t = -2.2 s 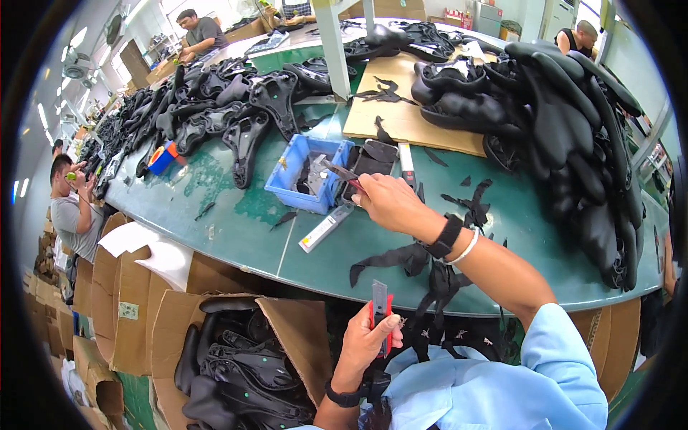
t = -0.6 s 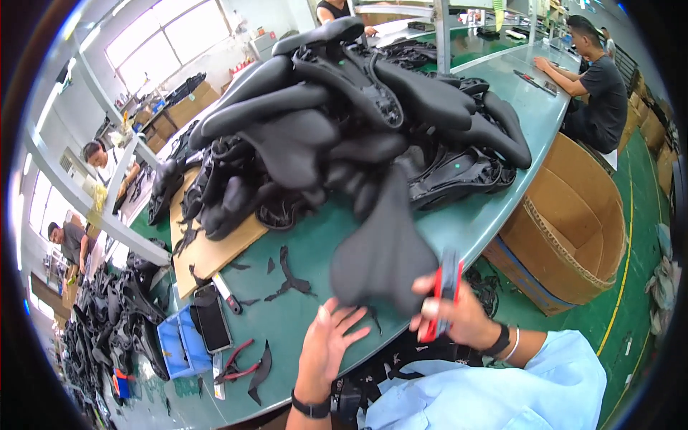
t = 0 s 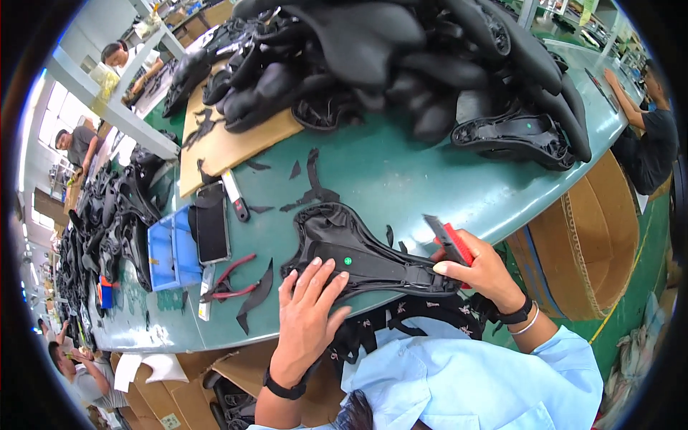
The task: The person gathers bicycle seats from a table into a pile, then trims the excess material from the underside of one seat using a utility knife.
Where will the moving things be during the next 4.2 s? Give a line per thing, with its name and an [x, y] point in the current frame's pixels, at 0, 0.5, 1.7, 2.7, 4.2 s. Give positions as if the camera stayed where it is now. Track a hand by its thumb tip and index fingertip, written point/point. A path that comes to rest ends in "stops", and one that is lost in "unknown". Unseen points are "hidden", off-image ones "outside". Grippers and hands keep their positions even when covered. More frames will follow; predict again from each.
red utility knife: [451, 243] [428, 246] [444, 298] [474, 258] [419, 268]
black bicycle seat: [360, 261] [357, 261] [355, 267] [373, 253] [340, 280]
left hand: [344, 305]/[345, 276] [382, 253]/[370, 258] [369, 302]/[371, 290] [400, 274]/[397, 263] [319, 290]/[322, 256]
right hand: [443, 265]/[441, 240] [438, 268]/[432, 227] [447, 314]/[436, 287] [490, 273]/[454, 256] [431, 279]/[398, 265]

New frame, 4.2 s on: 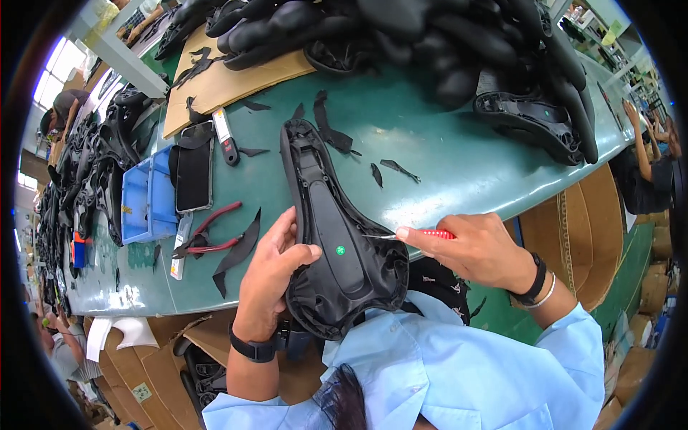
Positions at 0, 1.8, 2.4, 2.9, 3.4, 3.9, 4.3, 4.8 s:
red utility knife: [428, 234] [427, 203] [461, 225] [444, 234] [423, 232] [397, 225] [409, 259] [339, 227]
black bicycle seat: [335, 242] [345, 252] [344, 245] [342, 245] [304, 271] [314, 273] [326, 279] [328, 266]
left hand: [312, 251]/[315, 212] [376, 233]/[356, 242] [402, 230]/[382, 225] [371, 216]/[349, 165] [303, 280]/[284, 254] [304, 275]/[288, 244] [317, 285]/[284, 261] [320, 278]/[298, 258]
right hand: [438, 249]/[407, 228] [442, 214]/[407, 193] [464, 246]/[441, 209] [459, 259]/[448, 215] [434, 249]/[423, 212] [414, 249]/[391, 210] [418, 291]/[416, 235] [346, 266]/[334, 212]

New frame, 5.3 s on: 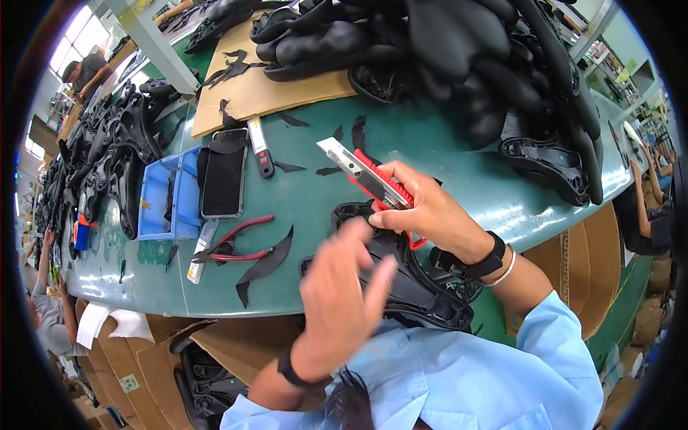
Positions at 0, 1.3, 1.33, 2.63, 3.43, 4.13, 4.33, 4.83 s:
red utility knife: [376, 185] [425, 230] [425, 229] [438, 284] [473, 201] [445, 223] [449, 223] [473, 239]
black bicycle seat: [389, 277] [387, 276] [387, 276] [392, 272] [112, 165] [112, 165] [112, 165] hidden
black bicycle seat: [279, 24] [279, 24] [279, 24] [279, 24] [279, 24] [278, 18] [247, 15] [364, 236]
long black trim strip: hidden hidden hidden [342, 210] [263, 298] stops
left hand: [390, 262]/[373, 250] [382, 260]/[371, 261] [381, 259]/[370, 260] [298, 205]/[308, 207] [136, 221]/[143, 209] [270, 22]/[259, 30] [210, 33]/[187, 41] [296, 222]/[291, 203]
right hand: [372, 222]/[366, 184] [449, 247]/[420, 208] [452, 249]/[422, 211] [448, 313]/[449, 266] [466, 219]/[470, 199] [435, 232]/[435, 222] [435, 233]/[436, 223] [463, 257]/[465, 234]

